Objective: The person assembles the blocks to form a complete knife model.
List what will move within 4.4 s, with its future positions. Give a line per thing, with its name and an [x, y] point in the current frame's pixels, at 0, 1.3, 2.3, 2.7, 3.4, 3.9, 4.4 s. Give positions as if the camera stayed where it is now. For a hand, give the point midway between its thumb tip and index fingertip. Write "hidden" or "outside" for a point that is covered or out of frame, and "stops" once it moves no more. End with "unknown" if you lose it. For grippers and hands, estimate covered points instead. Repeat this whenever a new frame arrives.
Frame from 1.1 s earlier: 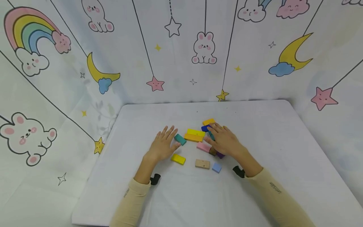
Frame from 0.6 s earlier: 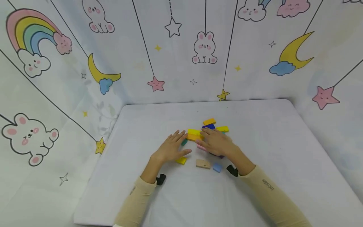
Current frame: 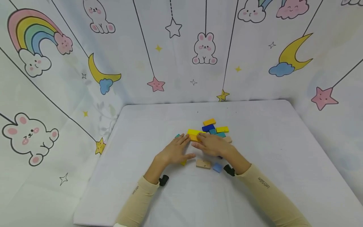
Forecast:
long orange block: [190, 138] [188, 136] [174, 132] [173, 128] [172, 126] stops
long yellow block: [196, 132] [194, 131] [192, 128] [191, 127] [189, 126] hidden hidden
left hand: [194, 146] [187, 143] [175, 139] [173, 136] [173, 133] unknown
right hand: [196, 141] [193, 140] [191, 138] [191, 136] [189, 135] unknown

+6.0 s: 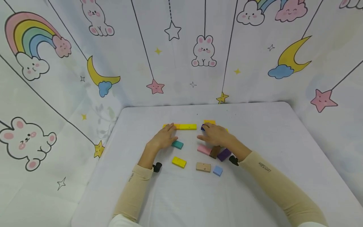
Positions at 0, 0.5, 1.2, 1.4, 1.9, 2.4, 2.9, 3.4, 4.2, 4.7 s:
left hand: [178, 132] [182, 132] [188, 134] stops

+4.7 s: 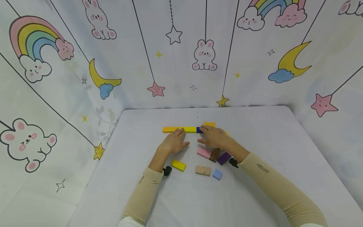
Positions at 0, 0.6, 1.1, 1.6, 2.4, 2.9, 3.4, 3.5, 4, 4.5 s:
right hand: [200, 134] [205, 131] [207, 131] [208, 131] [211, 133] [211, 135] stops

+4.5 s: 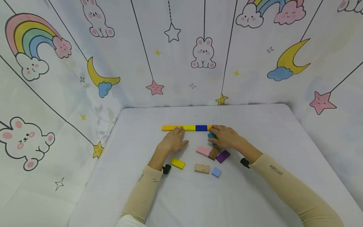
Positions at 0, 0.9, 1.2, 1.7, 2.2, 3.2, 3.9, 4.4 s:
short yellow block: hidden [218, 134] [218, 133] [220, 134] [221, 133] [224, 132] [224, 129] [224, 128]
right hand: [211, 135] [218, 138] [219, 141] [220, 142] [221, 142] [224, 140] [224, 136] [224, 136]

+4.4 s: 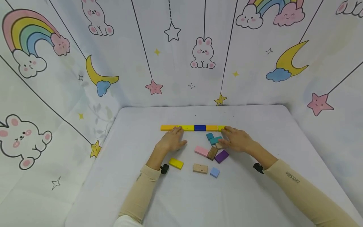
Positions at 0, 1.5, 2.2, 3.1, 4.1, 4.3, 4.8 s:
teal rectangular block: [216, 140] [216, 140] [215, 141] [218, 140] [222, 139] [223, 138] [226, 137]
right hand: [222, 136] [222, 136] [218, 148] [220, 148] [224, 147] unknown

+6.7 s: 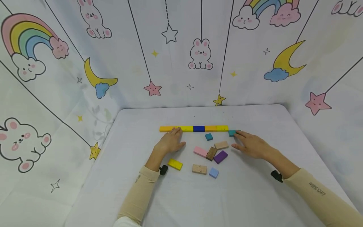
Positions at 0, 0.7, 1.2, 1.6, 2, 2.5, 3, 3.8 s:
right hand: [235, 140] [236, 138] [236, 136] [235, 135] [235, 135] [233, 136] [224, 148] [221, 154]

